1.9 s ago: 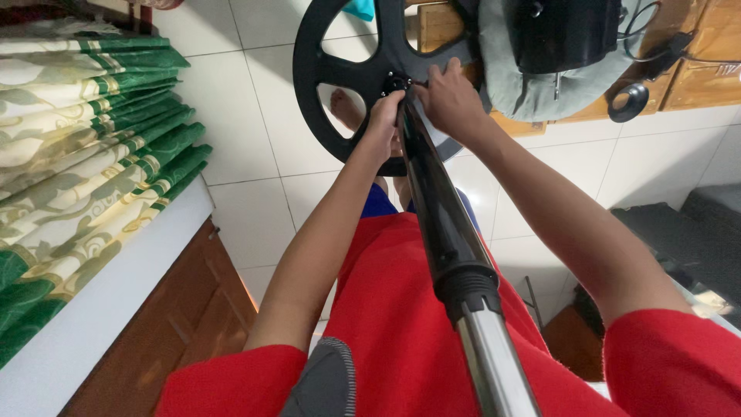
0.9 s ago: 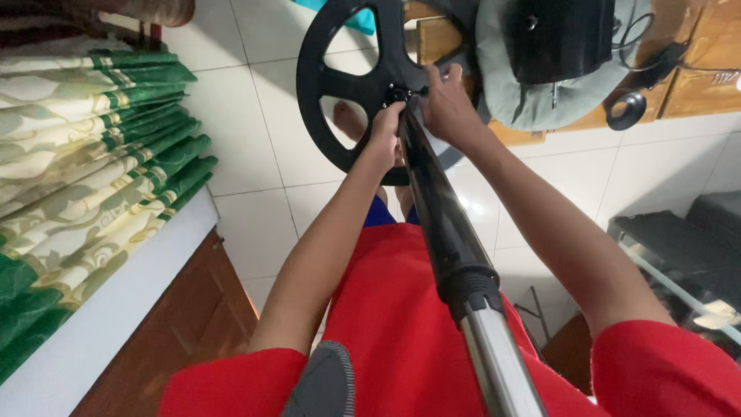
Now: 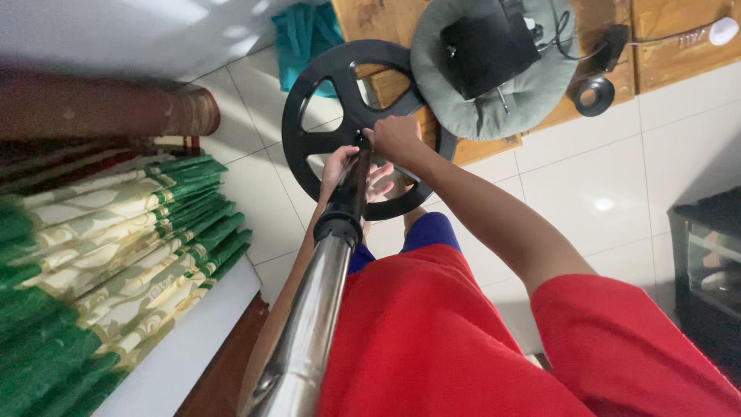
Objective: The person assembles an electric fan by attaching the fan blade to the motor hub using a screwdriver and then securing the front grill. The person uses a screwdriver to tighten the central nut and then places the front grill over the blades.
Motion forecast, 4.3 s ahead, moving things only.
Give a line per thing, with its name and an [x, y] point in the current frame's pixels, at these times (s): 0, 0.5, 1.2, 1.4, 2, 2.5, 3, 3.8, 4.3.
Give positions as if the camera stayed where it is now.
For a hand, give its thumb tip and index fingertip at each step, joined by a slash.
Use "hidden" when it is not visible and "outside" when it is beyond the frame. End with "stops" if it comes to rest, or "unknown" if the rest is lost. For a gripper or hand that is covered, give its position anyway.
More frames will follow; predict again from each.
fan stand with round black base and pole: [359, 167] [373, 174] [319, 141] [310, 136] [310, 131] [313, 134] [317, 134] [323, 138] [324, 139]
left hand: [356, 147]/[367, 161] [361, 153]/[366, 148] [343, 156]/[343, 150] [337, 152]/[338, 149] [338, 147]/[341, 140] [341, 149]/[342, 142] [347, 148]/[347, 139] [355, 150]/[356, 143] [355, 148]/[357, 142]
right hand: [368, 135]/[385, 137] [368, 121]/[388, 117] [365, 139]/[373, 129] [363, 129]/[376, 122] [382, 132]/[380, 139] [380, 147]/[385, 139] [376, 144]/[386, 145] [382, 130]/[382, 141] [375, 136]/[376, 130]

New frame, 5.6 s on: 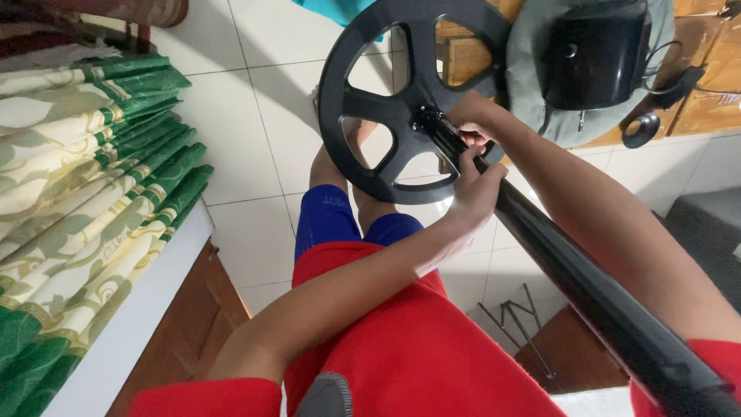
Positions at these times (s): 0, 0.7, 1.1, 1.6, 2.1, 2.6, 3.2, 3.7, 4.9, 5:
fan stand with round black base and pole: [443, 136] [441, 141] [439, 139] [443, 135] [442, 136] [446, 137] [434, 134] [410, 111] [510, 134] [501, 129]
black-handled screwdriver: [456, 127] [462, 126] [462, 124] [462, 122] [459, 122] [467, 119] [496, 194] [453, 214] [468, 131] [465, 127]
left hand: [505, 168]/[483, 147] [499, 170]/[485, 147] [496, 167]/[480, 143] [503, 161]/[481, 140] [497, 162]/[476, 138] [498, 164]/[485, 146] [506, 188]/[505, 157] [404, 141]/[402, 121] [488, 161]/[508, 125] [477, 157]/[499, 121]
right hand: [457, 128]/[461, 138] [461, 117]/[459, 130] [460, 116]/[458, 127] [465, 137]/[477, 131] [460, 123]/[475, 133] [470, 122]/[489, 129] [498, 195]/[491, 203] [457, 225]/[441, 231] [465, 138]/[463, 133] [463, 137]/[457, 134]

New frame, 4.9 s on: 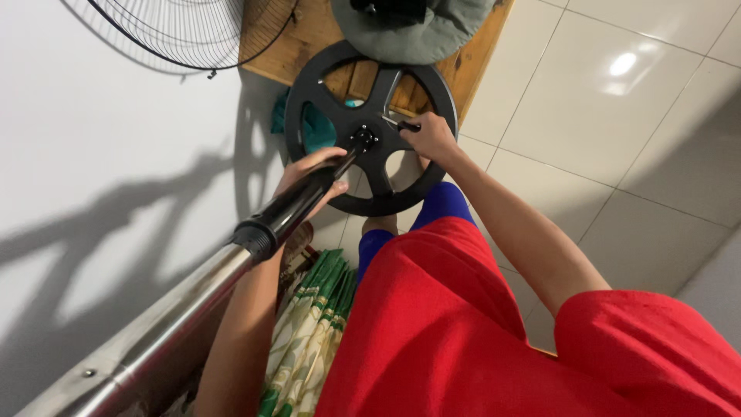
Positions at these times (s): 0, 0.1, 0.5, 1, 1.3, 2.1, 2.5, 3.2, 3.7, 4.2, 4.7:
fan stand with round black base and pole: [347, 159] [345, 159] [354, 151] [358, 151] [355, 147] [346, 171] [343, 174] [333, 164] [317, 160] [313, 160] [307, 156]
black-handled screwdriver: [404, 125] [401, 125] [406, 126] [397, 125] [396, 124] [380, 127] [372, 128] [370, 126] [351, 127] [356, 122] [327, 134]
left hand: [347, 187]/[343, 155] [346, 187]/[341, 155] [357, 187]/[345, 147] [365, 190]/[358, 154] [364, 191]/[359, 157] [356, 196]/[354, 162] [345, 188]/[352, 163] [363, 200]/[359, 167] [349, 197]/[358, 170] [345, 195]/[354, 172] [340, 190]/[348, 172]
right hand: [403, 134]/[407, 127] [401, 134]/[405, 132] [412, 136]/[410, 129] [401, 134]/[402, 119] [400, 135]/[401, 119] [377, 136]/[378, 126] [377, 137]/[377, 131] [366, 131]/[383, 125] [349, 132]/[357, 116] [355, 117]/[362, 113] [333, 155]/[329, 140]

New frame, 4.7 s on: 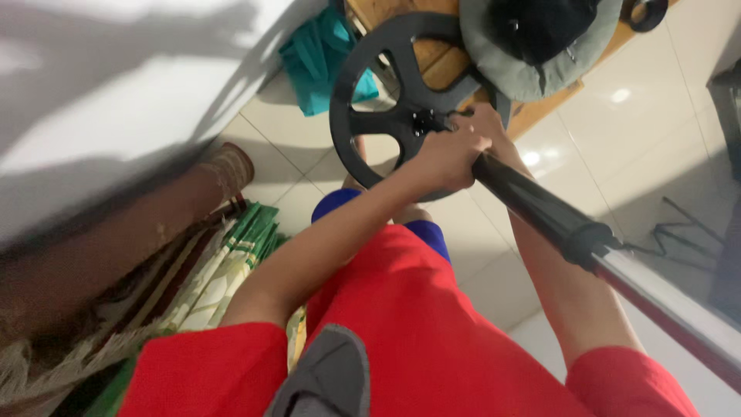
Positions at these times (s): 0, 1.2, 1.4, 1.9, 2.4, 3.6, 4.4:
fan stand with round black base and pole: [438, 126] [443, 139] [447, 141] [449, 138] [443, 129] [433, 118] [427, 118]
black-handled screwdriver: [461, 114] [457, 127] [467, 128] [467, 125] [466, 122] [465, 109] [455, 107]
left hand: [465, 176]/[479, 160] [465, 186]/[486, 166] [468, 188]/[491, 170] [470, 188]/[489, 171] [469, 185]/[491, 163] [473, 173]/[485, 156] [471, 171]/[482, 154]
right hand: [456, 137]/[456, 121] [461, 140]/[470, 131] [467, 132]/[471, 124] [473, 128]/[474, 122] [470, 126]/[484, 129] [470, 101]/[483, 114] [458, 98]/[478, 106]

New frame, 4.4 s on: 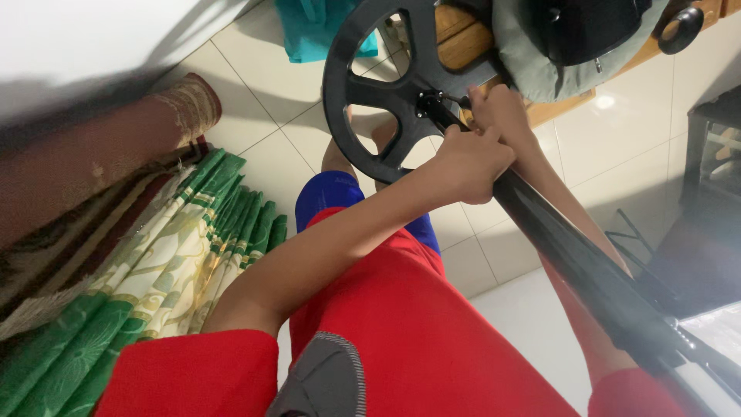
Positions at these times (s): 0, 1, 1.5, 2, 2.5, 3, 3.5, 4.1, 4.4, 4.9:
fan stand with round black base and pole: [443, 117] [449, 116] [472, 122] [489, 117] [482, 120] [480, 115] [500, 114] [535, 119] [530, 114] [519, 116]
left hand: [480, 187]/[495, 169] [484, 180]/[505, 160] [492, 184]/[513, 164] [498, 176]/[523, 145] [510, 174]/[521, 155] [505, 170]/[517, 150] [514, 175]/[534, 153] [540, 199]/[611, 108] [537, 215]/[624, 107] [522, 188]/[586, 97]
right hand: [470, 93]/[487, 106] [456, 108]/[473, 106] [464, 103]/[469, 94] [470, 106]/[478, 92] [478, 112]/[481, 109] [484, 108]/[487, 104] [481, 83]/[490, 81] [469, 94]/[475, 89] [467, 94]/[472, 93] [466, 83]/[470, 92]

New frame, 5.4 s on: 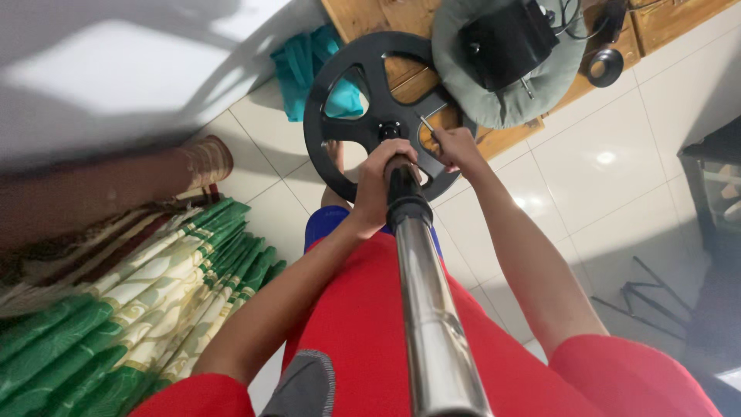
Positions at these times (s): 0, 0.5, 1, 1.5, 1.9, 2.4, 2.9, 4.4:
fan stand with round black base and pole: [394, 145] [387, 148] [434, 171] [456, 168] [467, 181] [462, 173] [461, 170] [448, 177]
black-handled screwdriver: [432, 130] [452, 168] [444, 164] [434, 160] [441, 169] [436, 166] [434, 162] [413, 160]
left hand: [418, 176]/[410, 156] [403, 171]/[397, 164] [425, 202]/[443, 186] [451, 171]/[446, 167] [457, 210]/[460, 203] [443, 211]/[451, 201] [449, 213]/[455, 201] [451, 214]/[451, 203]
right hand: [438, 131]/[438, 149] [456, 163]/[446, 174] [451, 164]/[440, 180] [440, 166]/[434, 181] [440, 171]/[440, 168] [437, 170]/[437, 166] [437, 169]/[438, 162] [420, 162]/[424, 165]

